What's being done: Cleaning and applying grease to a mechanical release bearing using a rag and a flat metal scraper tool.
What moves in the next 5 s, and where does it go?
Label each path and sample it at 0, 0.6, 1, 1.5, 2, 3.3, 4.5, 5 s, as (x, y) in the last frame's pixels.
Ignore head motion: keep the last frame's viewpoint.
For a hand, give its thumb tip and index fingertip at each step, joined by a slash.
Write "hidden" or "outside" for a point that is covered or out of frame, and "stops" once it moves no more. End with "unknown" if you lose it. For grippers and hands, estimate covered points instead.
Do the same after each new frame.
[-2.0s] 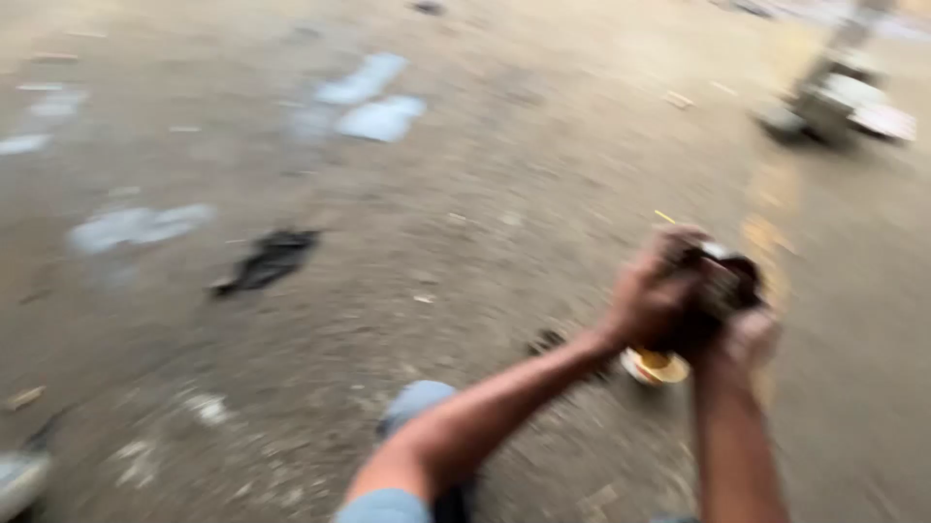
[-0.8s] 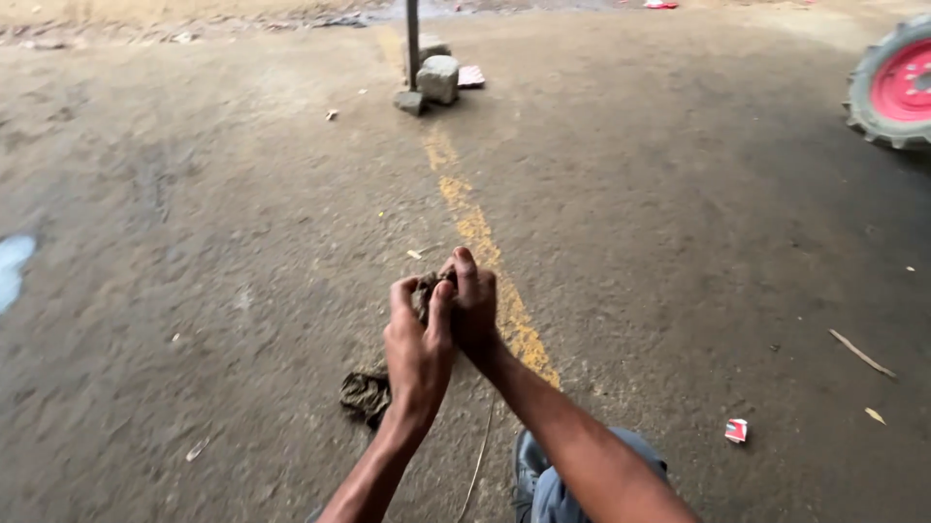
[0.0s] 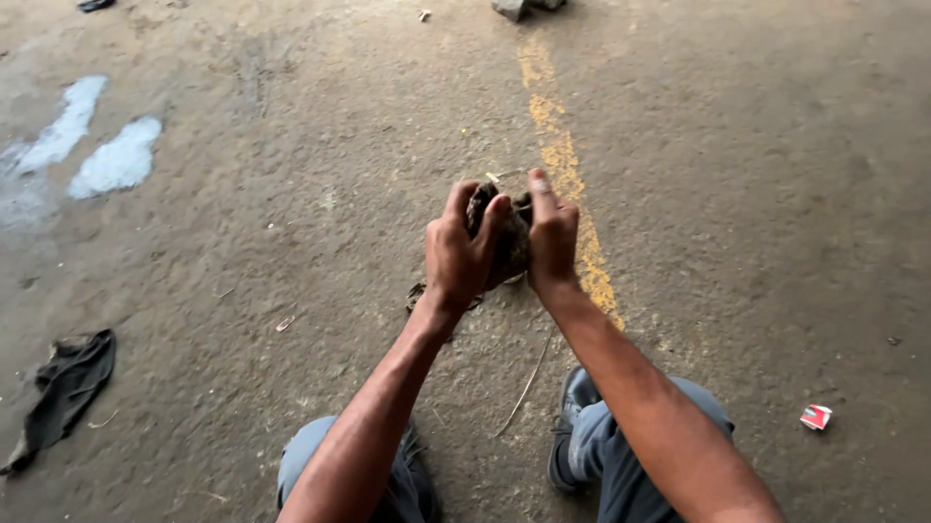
steel ring release bearing: (521, 225) (509, 220) (511, 231) (523, 209) (584, 172) (426, 207) (487, 240) (493, 251)
large olive patterned rag: (499, 240) (486, 243) (493, 247) (493, 240) (515, 234) (454, 296) (433, 392) (433, 392)
left hand: (498, 199)/(485, 191) (438, 181)/(468, 192) (491, 191)/(495, 202) (453, 205)/(467, 202) (475, 233)/(463, 190) (375, 185)/(396, 202) (487, 213)/(507, 214) (492, 228)/(504, 220)
right hand: (541, 175)/(525, 216) (564, 175)/(522, 188) (523, 175)/(506, 206) (557, 203)/(522, 185) (606, 188)/(580, 163) (455, 255)/(453, 248) (527, 186)/(480, 220) (503, 217)/(473, 221)

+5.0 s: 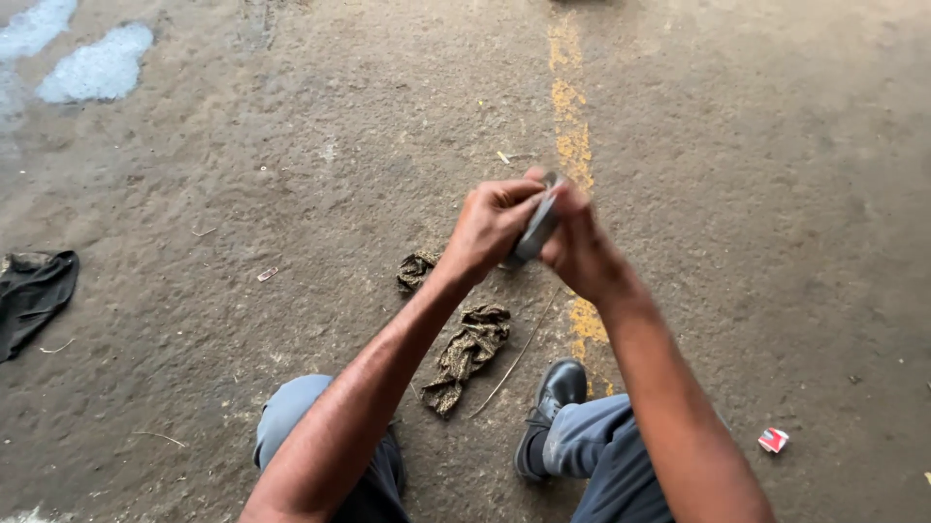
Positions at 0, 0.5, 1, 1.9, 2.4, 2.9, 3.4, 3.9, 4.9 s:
steel ring release bearing: (537, 221) (534, 233) (540, 243) (533, 216) (506, 197) (528, 216) (520, 212) (517, 241) (516, 231)
left hand: (540, 196)/(550, 190) (548, 213)/(561, 209) (556, 220)/(567, 227) (544, 204)/(550, 206) (521, 189)/(524, 180) (548, 212)/(539, 211) (488, 159)/(506, 183) (513, 164)/(520, 219) (498, 154)/(511, 201)
right hand: (567, 188)/(521, 186) (555, 191)/(522, 190) (568, 195)/(530, 216) (589, 167)/(571, 173) (551, 196)/(542, 179) (563, 184)/(551, 191) (563, 193)/(546, 202) (547, 203)/(531, 212) (552, 202)/(538, 205)

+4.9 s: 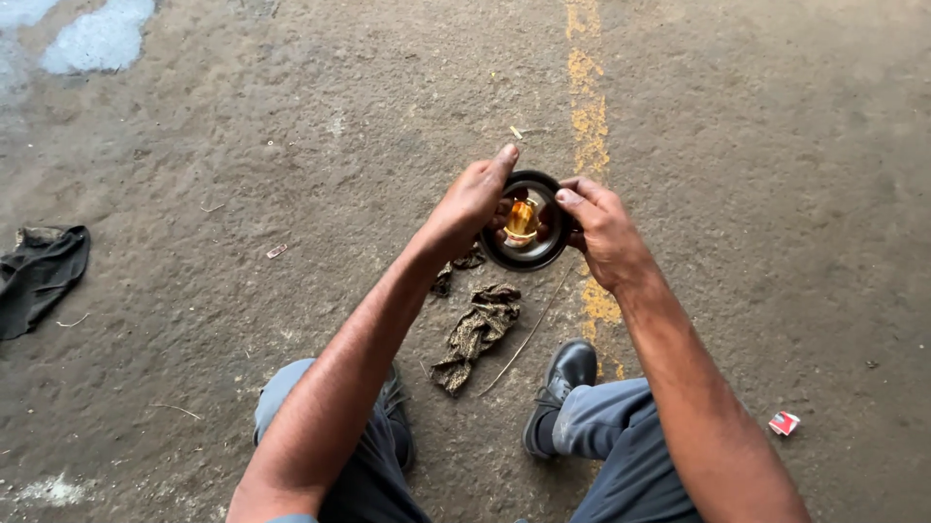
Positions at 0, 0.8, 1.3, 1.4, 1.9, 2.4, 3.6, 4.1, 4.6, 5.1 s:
steel ring release bearing: (524, 221) (545, 188) (527, 218) (523, 228) (544, 176) (529, 229) (514, 217) (508, 216) (490, 198) (480, 203)
left hand: (506, 142)/(519, 190) (488, 149)/(527, 176) (507, 140)/(512, 196) (514, 145)/(516, 206) (485, 140)/(537, 168) (509, 150)/(517, 208) (483, 131)/(508, 173) (462, 155)/(490, 196) (441, 156)/(464, 186) (447, 166)/(463, 198)
right hand: (561, 191)/(546, 194) (590, 166)/(577, 164) (562, 184)/(548, 187) (555, 194)/(541, 200) (594, 161)/(584, 160) (553, 189)/(544, 195) (614, 165)/(596, 159) (556, 214)/(547, 196) (464, 268)/(473, 263) (461, 271)/(461, 277)

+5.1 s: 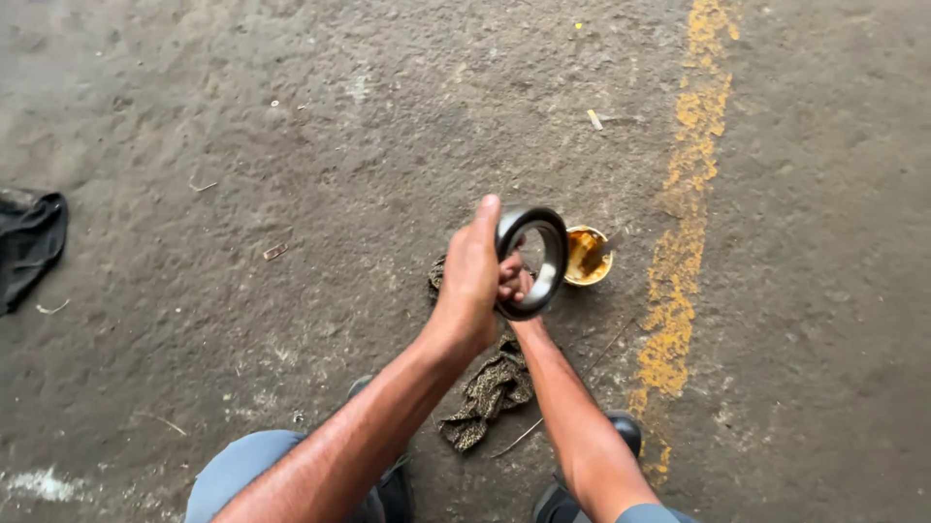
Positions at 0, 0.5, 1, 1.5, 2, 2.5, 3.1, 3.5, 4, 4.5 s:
steel ring release bearing: (529, 263) (527, 254) (520, 253) (531, 246) (534, 249) (537, 246) (542, 241) stops
flat metal scraper: (601, 248) (601, 248) (611, 251) (618, 286) (627, 295) (660, 286) (573, 275) (561, 297) (552, 313) (554, 270)
left hand: (487, 199)/(506, 248) (492, 190)/(513, 234) (495, 190)/(512, 227) (504, 185)/(524, 225) (512, 184)/(529, 223) (516, 185)/(533, 223) (521, 183)/(543, 214) stops
right hand: (496, 258)/(495, 264) (615, 223)/(651, 218) (636, 226)/(639, 229) (634, 307)/(626, 306) (649, 311)/(648, 304) (658, 309)/(655, 302) (585, 290)/(581, 284) (557, 316)/(554, 316) (556, 330)/(551, 330) (562, 269)/(562, 267)

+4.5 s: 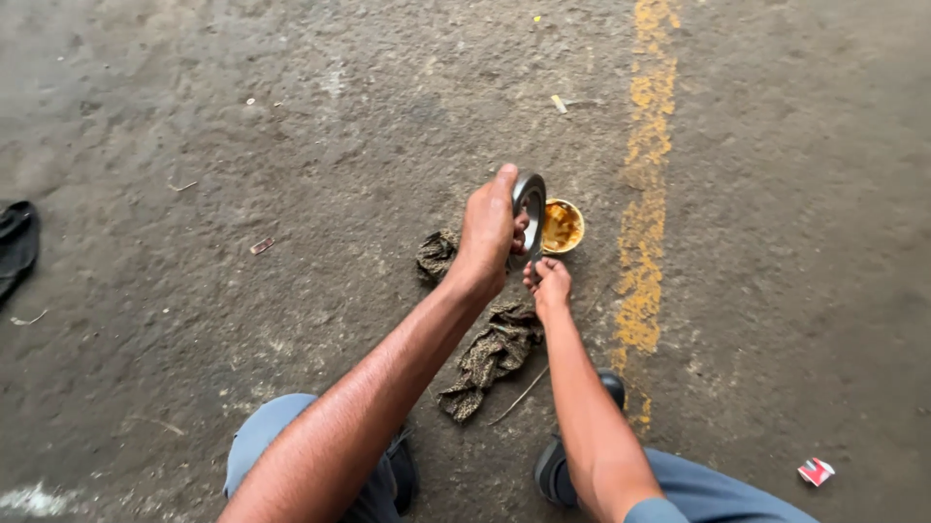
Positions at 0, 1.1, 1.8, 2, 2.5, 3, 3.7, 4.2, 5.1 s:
steel ring release bearing: (527, 221) (524, 210) (530, 256) (531, 270) (536, 307) (521, 299) (505, 309) (511, 301) (514, 303)
small olive patterned rag: (438, 254) (438, 254) (501, 231) (568, 246) (581, 344) (581, 400) (642, 388) (585, 391) (619, 388)
flat metal scraper: (534, 259) hidden (529, 163) (600, 126) (570, 186) (566, 199) (571, 198) (570, 189) (590, 171)
left hand: (505, 168)/(525, 196) (503, 158)/(521, 190) (496, 179)/(475, 201) (545, 202)/(528, 212) (578, 268)/(576, 266) (563, 261)/(564, 255) (563, 275)/(562, 278) (557, 272)/(560, 270) (569, 267)/(572, 259)
right hand: (540, 260)/(539, 259) (503, 258)/(504, 246) (527, 193)/(518, 187) (586, 177)/(585, 172) (586, 228)/(586, 216) (584, 274)/(560, 220) (623, 210)/(608, 183) (572, 235)/(558, 227) (585, 225)/(572, 217)

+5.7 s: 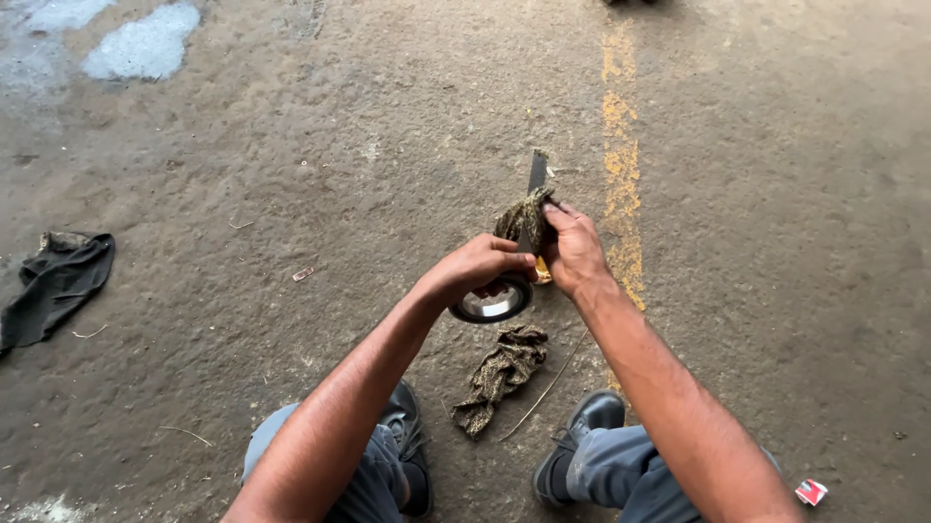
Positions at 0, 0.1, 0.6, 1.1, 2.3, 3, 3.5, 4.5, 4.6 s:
steel ring release bearing: (489, 296) (489, 291) (484, 282) (481, 290) (482, 289) (483, 290) (478, 279) (482, 283) (486, 292)
small olive patterned rag: (524, 219) (527, 217) (539, 201) (512, 225) (534, 214) (530, 221) (546, 232) (552, 205) (573, 201)
flat metal scraper: (535, 196) (529, 186) (510, 178) (515, 188) (525, 232) (549, 182) (544, 186) (534, 223) (543, 232)
left hand: (532, 261)/(532, 276) (530, 251)/(532, 269) (518, 237)/(522, 256) (515, 255)/(521, 265) (525, 264)/(527, 260) (523, 251)/(527, 261) (517, 235)/(522, 250) (527, 249)/(526, 264) (530, 260)/(529, 274)
right hand: (548, 205)/(537, 199) (557, 201)/(543, 196) (579, 184)/(577, 177) (516, 217)/(508, 217) (548, 196)/(542, 192) (546, 202)/(537, 200) (551, 198)/(537, 195) (591, 172)/(588, 162) (624, 162)/(618, 154)

